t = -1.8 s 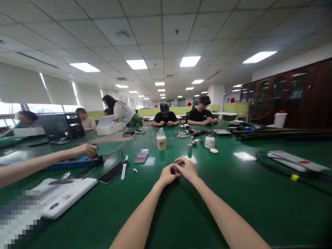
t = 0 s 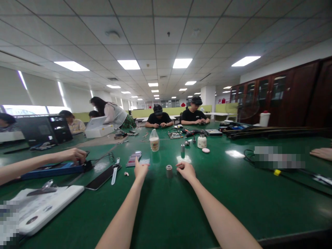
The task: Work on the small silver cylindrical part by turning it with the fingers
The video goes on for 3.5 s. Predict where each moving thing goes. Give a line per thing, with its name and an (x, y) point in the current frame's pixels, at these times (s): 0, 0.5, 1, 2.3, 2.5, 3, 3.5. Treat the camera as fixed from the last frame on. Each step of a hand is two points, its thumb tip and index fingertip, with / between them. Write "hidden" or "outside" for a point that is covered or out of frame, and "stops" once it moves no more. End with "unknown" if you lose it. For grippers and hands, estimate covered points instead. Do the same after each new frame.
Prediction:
left hand: (147, 161)/(145, 158) (163, 166)/(162, 163) (151, 160)/(149, 157) (170, 173)/(169, 170) stops
right hand: (177, 164)/(177, 162) (165, 163)/(165, 163) (165, 163)/(165, 163) (166, 163)/(166, 160) (167, 162)/(166, 161) (166, 163)/(166, 162) (176, 164)/(176, 162)

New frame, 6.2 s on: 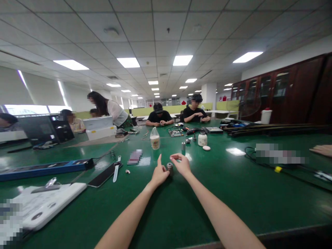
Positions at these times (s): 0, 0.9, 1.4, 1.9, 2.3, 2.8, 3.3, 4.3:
left hand: (169, 168)/(168, 165) (173, 171)/(171, 169) (172, 171)/(171, 169) (169, 164)/(168, 162) (167, 162)/(166, 159) (159, 166)/(158, 164) (171, 164)/(170, 162) (171, 163)/(169, 160)

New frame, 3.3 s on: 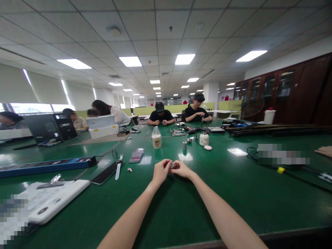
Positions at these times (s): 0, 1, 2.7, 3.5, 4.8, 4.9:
right hand: (169, 166)/(168, 164) (169, 167)/(168, 165) (169, 166)/(168, 165) (171, 161)/(170, 160) (181, 163)/(182, 160) (181, 163)/(181, 160)

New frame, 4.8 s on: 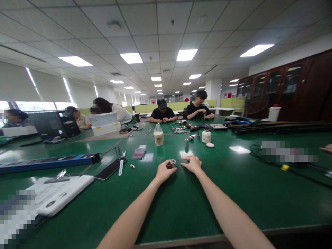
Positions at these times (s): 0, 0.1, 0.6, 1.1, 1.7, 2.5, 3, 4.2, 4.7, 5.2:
left hand: (176, 165)/(176, 163) (176, 165)/(176, 163) (176, 165)/(176, 163) (175, 165)/(175, 163) (164, 155)/(163, 151) (171, 163)/(170, 159) (171, 163)/(170, 160) (172, 158)/(171, 155) (162, 162)/(161, 159) (175, 161)/(174, 159)
right hand: (183, 160)/(184, 157) (183, 160)/(183, 158) (173, 156)/(173, 155) (170, 158)/(170, 157) (170, 158)/(171, 158) unknown

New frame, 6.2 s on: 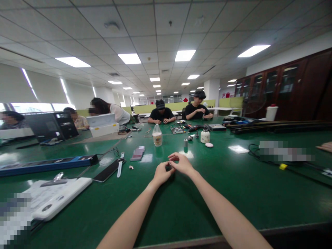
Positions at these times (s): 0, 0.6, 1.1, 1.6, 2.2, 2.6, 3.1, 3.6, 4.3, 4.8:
right hand: (169, 159)/(168, 158) (171, 158)/(171, 157) (170, 158)/(170, 157) (173, 155)/(173, 153) (181, 160)/(181, 158) (174, 157)/(174, 155) (170, 159)/(170, 158) (171, 157)/(172, 156) (178, 159)/(178, 158) (178, 160)/(178, 158)

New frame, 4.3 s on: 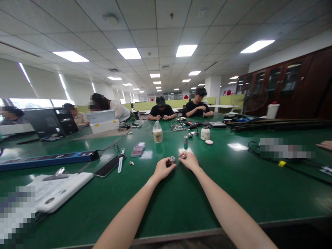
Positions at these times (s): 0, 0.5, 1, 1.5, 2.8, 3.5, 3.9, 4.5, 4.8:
right hand: (178, 155)/(178, 154) (178, 156)/(178, 154) (169, 155)/(169, 155) (171, 155)/(171, 154) (181, 157)/(182, 156) (171, 154)/(171, 152) (170, 155)/(171, 154) (170, 155)/(170, 152) (171, 153)/(172, 151)

